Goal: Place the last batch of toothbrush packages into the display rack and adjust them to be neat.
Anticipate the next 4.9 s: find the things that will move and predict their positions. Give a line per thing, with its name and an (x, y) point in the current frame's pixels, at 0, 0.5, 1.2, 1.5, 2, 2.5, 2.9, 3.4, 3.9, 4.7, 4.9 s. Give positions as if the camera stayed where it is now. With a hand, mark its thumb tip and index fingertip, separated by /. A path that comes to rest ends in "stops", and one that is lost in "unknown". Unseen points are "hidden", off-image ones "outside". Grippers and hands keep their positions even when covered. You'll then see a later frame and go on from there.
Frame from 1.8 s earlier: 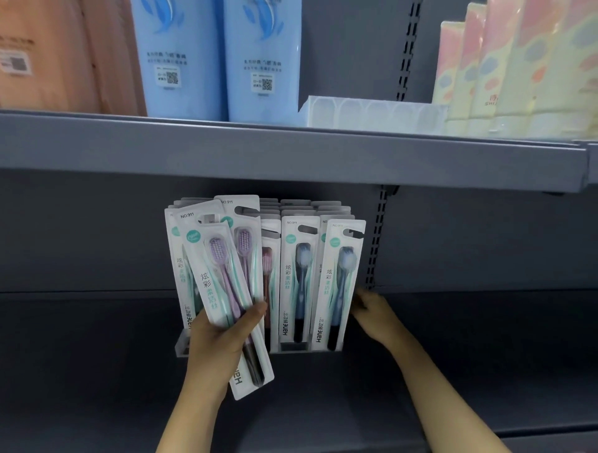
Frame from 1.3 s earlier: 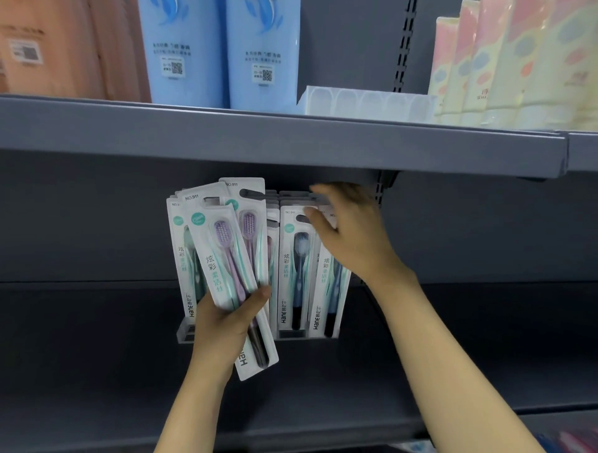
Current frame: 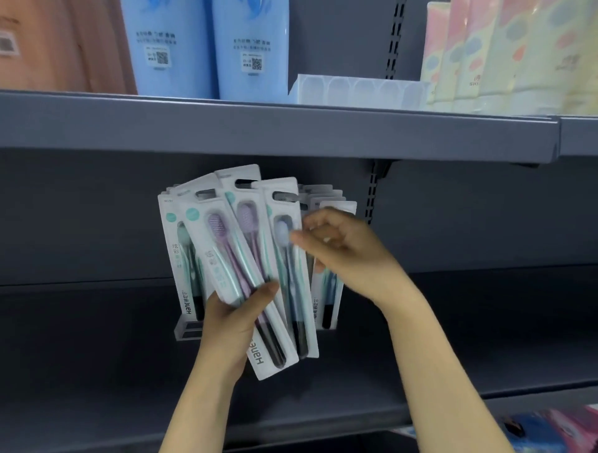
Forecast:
bunch of purple toothbrush packs: (238, 277) (249, 267) (244, 262) (243, 260) (239, 260) (239, 262) (240, 261) (235, 264) (235, 269) (223, 277) (222, 275)
blue toothbrush pack: (289, 268) (380, 253) (351, 228) (352, 224) (328, 188) (324, 187) (318, 186) hidden hidden hidden hidden
left hand: (288, 287)/(274, 262) (282, 275)/(273, 255) (275, 267)/(267, 248) (276, 266)/(268, 249) (273, 265)/(264, 245) (272, 268)/(263, 247) (272, 267)/(264, 249) (269, 271)/(259, 252) (266, 274)/(257, 254) (256, 282)/(248, 262) (255, 283)/(246, 261)
right hand: (291, 231)/(292, 230) (389, 247)/(378, 253) (356, 222)/(347, 227) (353, 227)/(341, 229) (335, 230)/(323, 222) (333, 232)/(321, 223) (334, 234)/(321, 226) (333, 272)/(322, 263) (337, 278)/(326, 278) (358, 225)/(344, 231) (359, 170)/(342, 174)

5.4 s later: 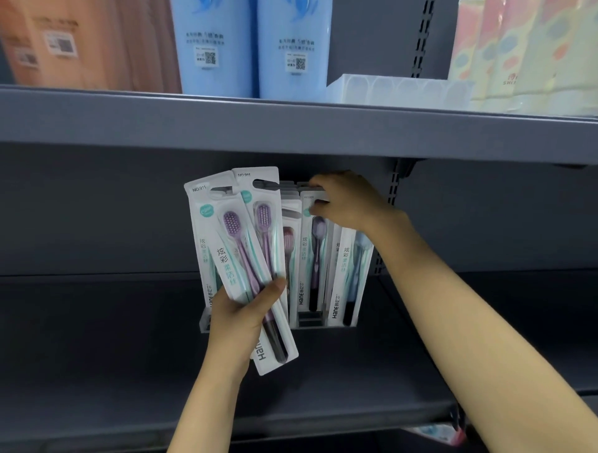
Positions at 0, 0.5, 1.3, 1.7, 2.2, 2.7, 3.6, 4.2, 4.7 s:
bunch of purple toothbrush packs: (249, 274) (243, 277) (232, 282) (234, 285) (264, 292) (263, 295) (232, 276) (232, 278) (259, 290)
purple toothbrush pack: (315, 253) (315, 253) (311, 230) (310, 231) (322, 267) (297, 287) hidden hidden hidden
purple toothbrush pack: hidden hidden hidden hidden hidden (315, 253) (314, 231) (314, 234) (312, 276)
left hand: (282, 282)/(273, 261) (276, 287)/(266, 263) (271, 282)/(261, 262) (269, 293)/(262, 271) (294, 303)/(299, 288) (299, 299)/(286, 275) (268, 284)/(261, 259) (267, 291)/(261, 262) (296, 310)/(288, 279)
right hand: (309, 201)/(309, 179) (320, 193)/(320, 190) (312, 160)/(317, 168) (323, 148)/(326, 159) (322, 174)/(316, 169) (285, 191)/(281, 194) (320, 171)/(329, 184) (329, 157)/(329, 175) (321, 181)/(309, 184)

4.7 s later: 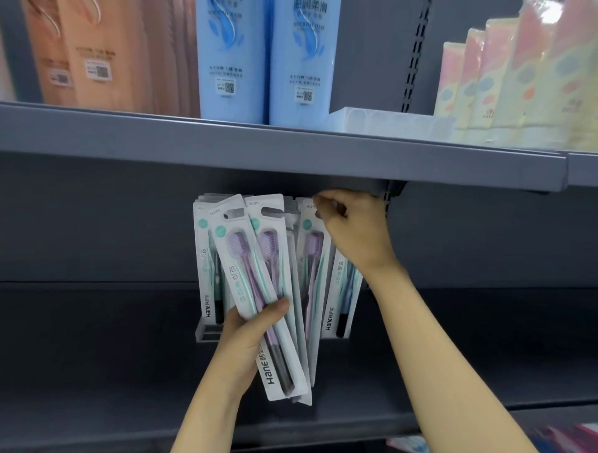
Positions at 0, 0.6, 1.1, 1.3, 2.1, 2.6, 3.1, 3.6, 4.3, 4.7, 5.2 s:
bunch of purple toothbrush packs: (262, 297) (220, 320) (201, 310) (187, 306) (177, 299) (176, 292) (160, 294) (162, 290) (161, 297) (145, 297) (145, 298)
purple toothbrush pack: (312, 285) (258, 288) (234, 272) (217, 269) hidden hidden hidden hidden hidden hidden hidden
pink toothbrush pack: (283, 276) (283, 276) (283, 276) (283, 276) (283, 276) (283, 276) (283, 276) (283, 276) (285, 276) (288, 278) (319, 274)
left hand: (296, 317)/(289, 288) (265, 329)/(254, 293) (225, 335)/(244, 295) (204, 351)/(238, 310) (214, 337)/(236, 297) (219, 316)/(226, 305) (204, 310)/(211, 301) (198, 304)/(206, 293) (193, 306)/(204, 297) (181, 312)/(190, 297) (184, 317)/(191, 299)
right hand: (321, 197)/(311, 200) (258, 315)/(261, 291) (237, 303)/(251, 273) (219, 302)/(233, 281) (219, 290)/(219, 258) (271, 292)/(267, 291) (255, 258)/(267, 257) (280, 268)/(307, 257) (268, 316)/(277, 312) (273, 319)/(280, 328) (285, 311)/(289, 321)

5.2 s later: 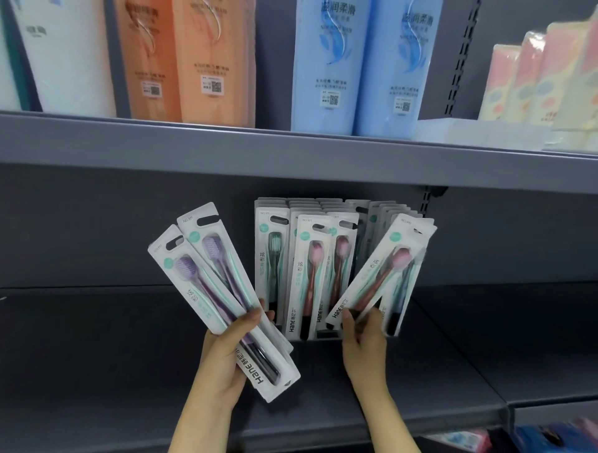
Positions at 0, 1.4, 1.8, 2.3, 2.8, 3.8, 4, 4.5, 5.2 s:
bunch of purple toothbrush packs: (225, 303) (224, 306) (225, 307) (221, 302) (221, 301) (215, 305) (220, 306) (211, 307) (218, 296)
pink toothbrush pack: (378, 276) (357, 279) (341, 279) stops
pink toothbrush pack: (309, 277) (309, 277) (309, 277) (309, 277) (309, 278) (269, 281) (269, 288) (260, 288) (264, 280)
blue toothbrush pack: hidden hidden hidden hidden hidden (299, 279) (299, 279) (303, 273) (295, 243)
left hand: (267, 321)/(263, 303) (269, 326)/(260, 301) (265, 326)/(261, 305) (265, 324)/(259, 299) (262, 319)/(263, 308) (245, 349)/(254, 308) (248, 351)/(257, 305) (238, 344)/(249, 307) (240, 328)/(254, 300)
right hand: (344, 312)/(350, 322) (334, 315)/(343, 330) (330, 321)/(337, 333) (334, 251)/(353, 233) (304, 219)/(310, 219) (261, 216)/(263, 219) (256, 219)/(261, 226) (311, 211)/(316, 205) (313, 190)/(314, 189)

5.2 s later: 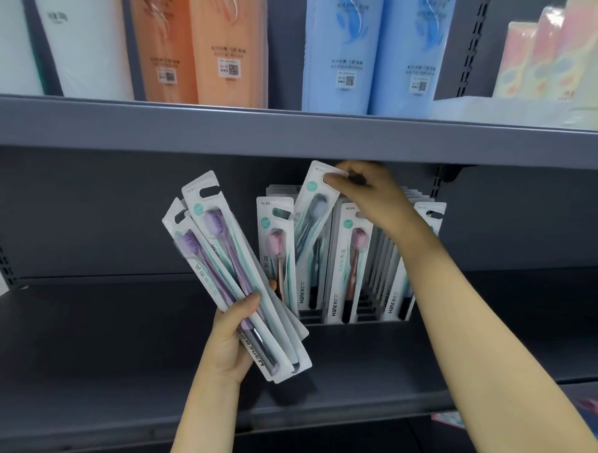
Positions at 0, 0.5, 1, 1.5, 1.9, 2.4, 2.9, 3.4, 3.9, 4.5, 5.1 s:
bunch of purple toothbrush packs: (236, 278) (241, 282) (236, 284) (246, 279) (246, 280) (257, 281) (258, 279) (272, 279) (287, 269) (302, 259) (306, 259)
pink toothbrush pack: (278, 264) (271, 254) (257, 248) (276, 249) (275, 251) (282, 253) (280, 251) (294, 252) (303, 243) (319, 238) (325, 240)
blue toothbrush pack: (308, 227) (303, 279) (296, 288) (305, 293) (342, 291) (385, 255) (386, 253) (385, 255) (388, 234) (387, 231) (384, 236)
left hand: (261, 307)/(270, 283) (249, 306)/(268, 286) (251, 291)/(260, 271) (268, 301)/(279, 278) (261, 301)/(276, 281) (273, 297)/(283, 282) (268, 277)/(280, 280) (285, 296)/(294, 277) (304, 286)/(309, 270) (328, 278)/(323, 263) (335, 279)/(330, 265)
right hand: (326, 175)/(326, 173) (299, 221)/(295, 221) (285, 234)/(305, 224) (298, 257)/(297, 243) (345, 246)/(357, 236) (402, 215)/(410, 213) (395, 227)/(409, 204) (383, 214)/(387, 200) (386, 183)/(384, 166) (375, 187)/(376, 180) (372, 198)/(366, 186)

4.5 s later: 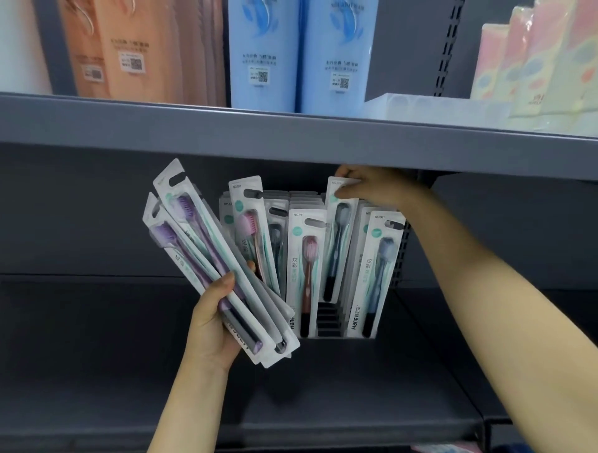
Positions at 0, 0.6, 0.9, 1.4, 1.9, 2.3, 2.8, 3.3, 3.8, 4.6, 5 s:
bunch of purple toothbrush packs: (220, 266) (226, 266) (226, 266) (224, 269) (202, 278) (180, 279) (177, 286) (172, 283) (169, 285) (188, 281) (200, 280)
pink toothbrush pack: (255, 245) (263, 247) (264, 246) (261, 249) (239, 256) (218, 257) (210, 258) (204, 255) (200, 258) (219, 258) (230, 254)
blue toothbrush pack: (337, 240) (336, 246) (337, 248) (336, 252) (334, 253) (318, 258) (318, 258) (318, 258) (318, 258) hidden hidden
blue toothbrush pack: (278, 255) (278, 255) (278, 255) (278, 255) (278, 255) (278, 255) (275, 262) (273, 248) (271, 250) (338, 281) (346, 254)
left hand: (238, 287)/(252, 271) (246, 289)/(261, 274) (245, 286)/(259, 271) (243, 293)/(259, 275) (219, 298)/(237, 280) (195, 300)/(219, 282) (181, 304)/(210, 283) (177, 300)/(204, 285) (184, 306)/(199, 287) (191, 301)/(219, 283) (215, 285)/(224, 285)
right hand: (334, 194)/(335, 187) (331, 205)/(327, 192) (332, 206)/(328, 199) (332, 206)/(329, 204) (331, 201)/(327, 199) (268, 196)/(269, 183) (266, 204)/(273, 203) (265, 191)/(273, 196) (279, 174)/(288, 184) (347, 197)/(351, 200) (365, 181)/(369, 183)

